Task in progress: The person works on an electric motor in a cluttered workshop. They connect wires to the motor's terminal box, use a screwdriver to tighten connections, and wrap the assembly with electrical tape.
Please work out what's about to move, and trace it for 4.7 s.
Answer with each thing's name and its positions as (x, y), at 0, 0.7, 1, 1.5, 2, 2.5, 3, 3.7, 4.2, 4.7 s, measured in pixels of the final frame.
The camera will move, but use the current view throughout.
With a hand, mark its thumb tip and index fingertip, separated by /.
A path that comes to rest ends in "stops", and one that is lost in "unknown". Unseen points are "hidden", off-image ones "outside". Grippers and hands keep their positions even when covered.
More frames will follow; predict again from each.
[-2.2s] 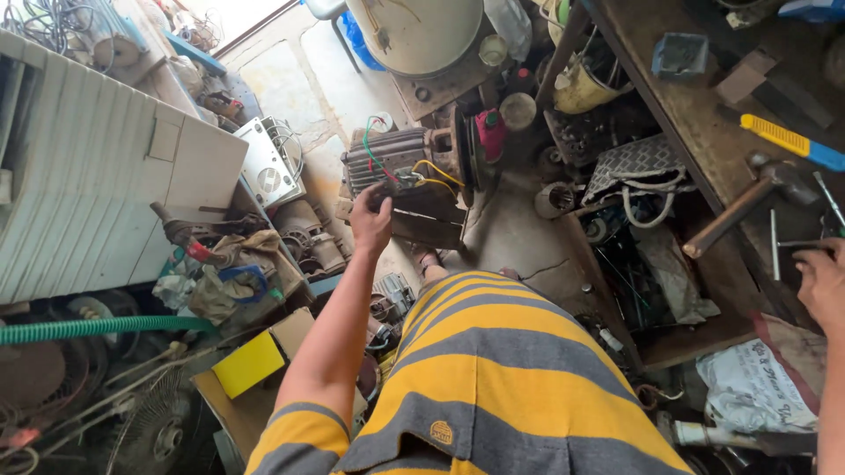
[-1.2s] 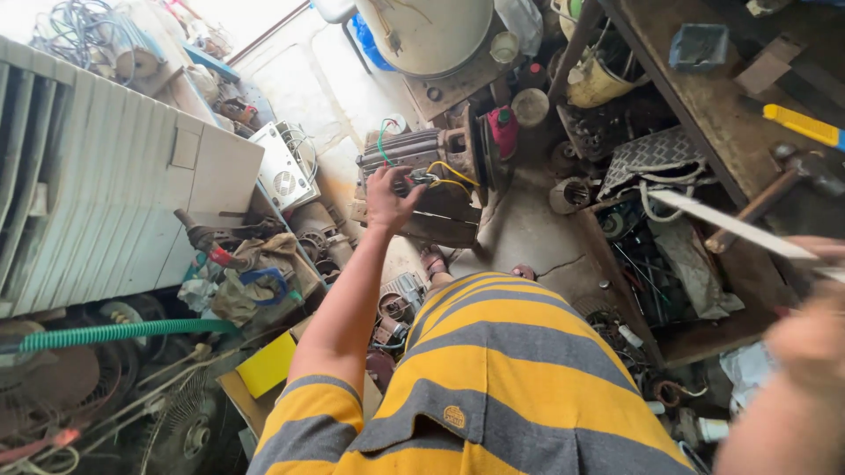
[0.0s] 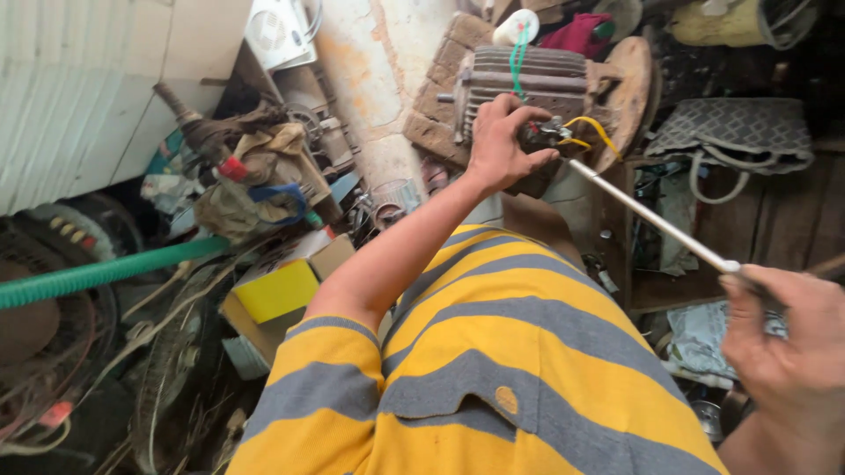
steel T-handle socket wrench: (656, 219) (615, 196) (619, 198) (601, 191) (599, 191) (581, 172) (582, 166) (577, 155) (586, 173) (589, 171)
left hand: (550, 156)/(546, 120) (562, 142)/(547, 126) (561, 145)/(547, 125) (560, 139)/(547, 124) (557, 135)/(550, 115) (564, 130)/(552, 115) stops
right hand: (731, 288)/(753, 286) (663, 252)/(672, 246) (670, 249)/(676, 240) (642, 247)/(640, 237) (625, 253)/(611, 229) (610, 239)/(581, 204) (602, 226)/(581, 186) (596, 216)/(586, 183) (606, 226)/(603, 206) (621, 239)/(604, 209)

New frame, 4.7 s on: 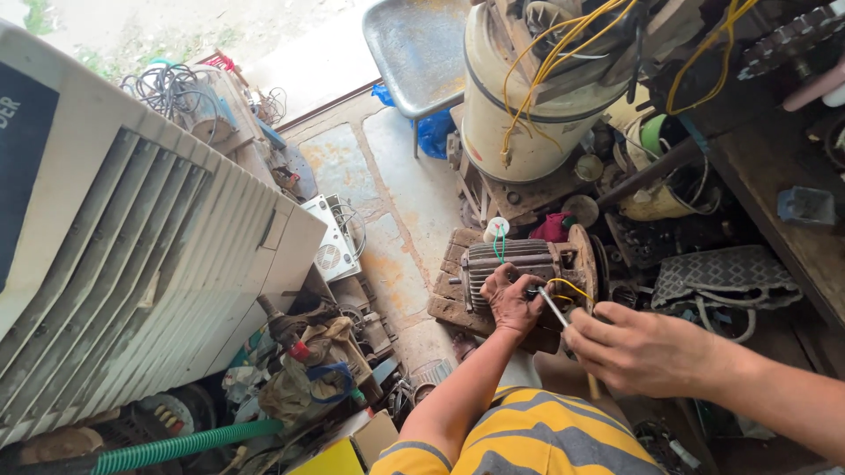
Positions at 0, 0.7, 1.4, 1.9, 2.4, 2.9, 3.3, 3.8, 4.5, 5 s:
steel T-handle socket wrench: (556, 310) (555, 309) (558, 307) (556, 312) (554, 315) (577, 324) (594, 343) (570, 333) (553, 320) (566, 326)
left hand: (553, 291)/(540, 285) (552, 289)/(540, 282) (552, 290)/(540, 282) (553, 289)/(540, 283) (555, 287)/(542, 281) (547, 312)/(530, 268) (554, 313)/(532, 268) (551, 310)/(533, 269) (554, 307)/(538, 277) (553, 307)/(538, 278)
right hand: (600, 360)/(575, 336) (596, 353)/(571, 332) (613, 360)/(583, 345) (588, 343)/(593, 329) (582, 353)/(569, 332) (646, 368)/(639, 349) (653, 391)/(646, 377) (626, 381)/(610, 367) (608, 377)/(574, 348) (634, 376)/(606, 348)

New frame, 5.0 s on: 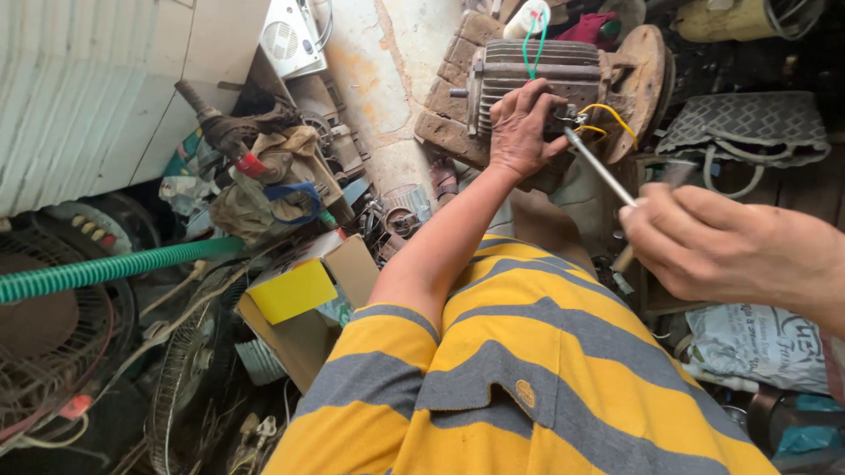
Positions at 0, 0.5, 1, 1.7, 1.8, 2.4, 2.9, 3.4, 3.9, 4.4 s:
steel T-handle socket wrench: (601, 169) (594, 166) (594, 168) (602, 169) (604, 169) (626, 179) (844, 295) outside stops
left hand: (568, 142)/(561, 102) (562, 141)/(555, 101) (561, 137)/(551, 101) (567, 135)/(552, 97) (566, 135)/(551, 98) (525, 131)/(526, 96) (529, 130)/(517, 89) (514, 154)/(503, 141) (485, 207)/(473, 198) (474, 177)/(460, 168)
right hand: (665, 236)/(645, 202) (662, 235)/(640, 210) (634, 238)/(597, 210) (621, 218)/(603, 191) (616, 218)/(590, 186) (574, 225)/(586, 223) outside outside outside outside

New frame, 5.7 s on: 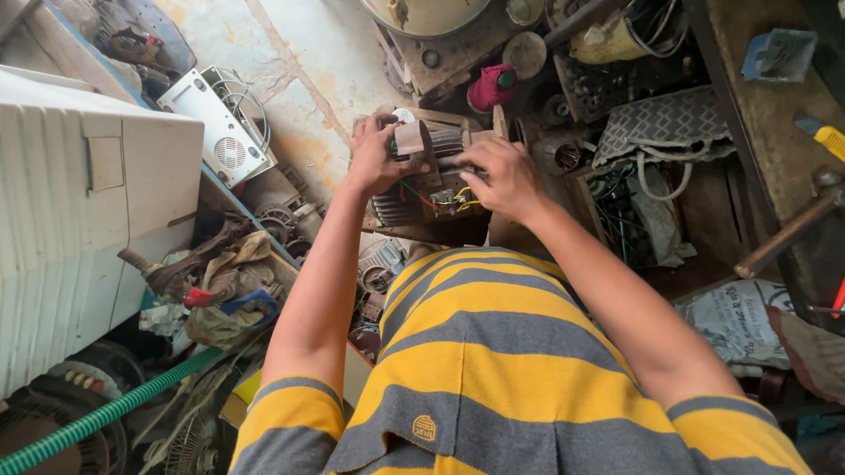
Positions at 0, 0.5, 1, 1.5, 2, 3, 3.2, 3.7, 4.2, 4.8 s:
rusty metal clamp bracket: (413, 142) (406, 140) (399, 146) (413, 143) (426, 133) (441, 123) (443, 121) (442, 122) (437, 127) (417, 135)
white cylindrical capacitor with green wires: (401, 117) (400, 117) (399, 119) (404, 117) (410, 110) (417, 105) (418, 105) (418, 105) (418, 108) (411, 110)
left hand: (427, 170)/(405, 125) (416, 164)/(400, 128) (408, 170)/(397, 136) (416, 150)/(411, 128) (432, 137)/(424, 122) (444, 126)/(437, 114) (443, 125)/(437, 115) (445, 127)/(438, 118) (436, 129)/(433, 113) (422, 135)/(420, 120)
right hand: (466, 178)/(464, 164) (624, 157)/(629, 150) (749, 68)/(763, 56) (743, 76)/(755, 64) (695, 87)/(706, 77) (445, 179)/(442, 172) (444, 179)/(442, 173) (439, 179)/(447, 177) (439, 183)/(434, 178) (425, 187)/(427, 179)

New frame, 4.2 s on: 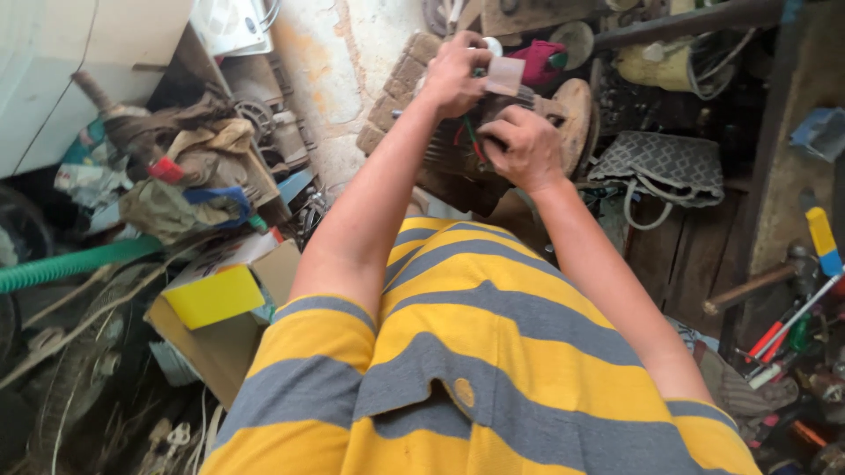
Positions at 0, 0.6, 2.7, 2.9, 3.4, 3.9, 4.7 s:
rusty metal clamp bracket: (503, 78) (483, 78) (487, 84) (492, 82) (501, 79) (498, 80) (464, 75)
white cylindrical capacitor with green wires: (490, 49) (482, 49) (479, 50) (482, 49) (487, 46) (487, 48) (466, 47)
left hand: (495, 81)/(497, 62) (477, 81)/(480, 64) (483, 88)/(475, 75) (488, 87)/(481, 72) (488, 83)/(490, 66) (492, 85)/(490, 67) (451, 87)/(462, 67)
right hand: (486, 138)/(484, 131) (467, 137)/(474, 129) (800, 120)/(805, 120) (586, 141)/(595, 142) (500, 140)/(508, 138) (501, 142)/(505, 133) (473, 142)/(478, 137)

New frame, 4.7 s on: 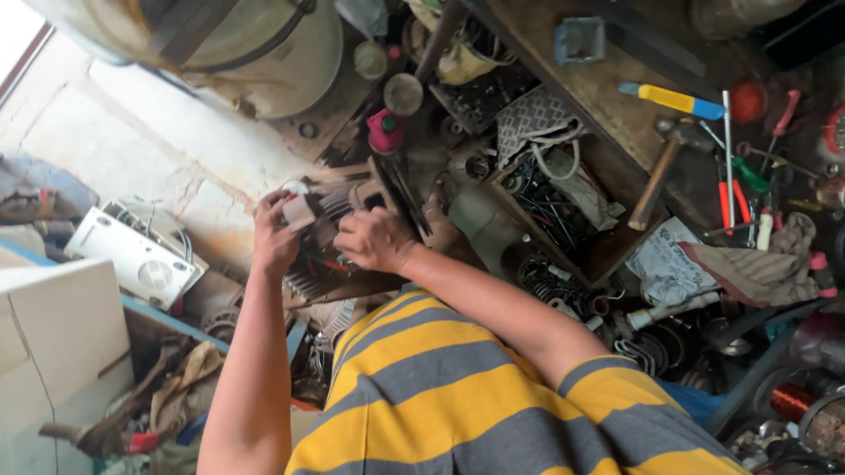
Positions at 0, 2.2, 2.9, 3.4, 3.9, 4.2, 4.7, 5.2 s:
green-handled screwdriver: (743, 170) (743, 170) (743, 170) (814, 167) (616, 239) (431, 306) (359, 290) (354, 283)
white cylindrical capacitor with green wires: (293, 190) hidden hidden hidden (286, 196) (286, 196) (285, 197) (278, 201)
left hand: (312, 217)/(307, 200) (291, 304)/(288, 308) (314, 319)/(309, 318) (327, 318)/(317, 314) (293, 238)/(254, 217) (337, 226)/(292, 189) (353, 230)/(317, 176) (349, 230)/(316, 180)
right hand: (343, 250)/(343, 245) (730, 184)/(745, 171) (744, 178)/(752, 170) (790, 175)/(802, 164) unknown

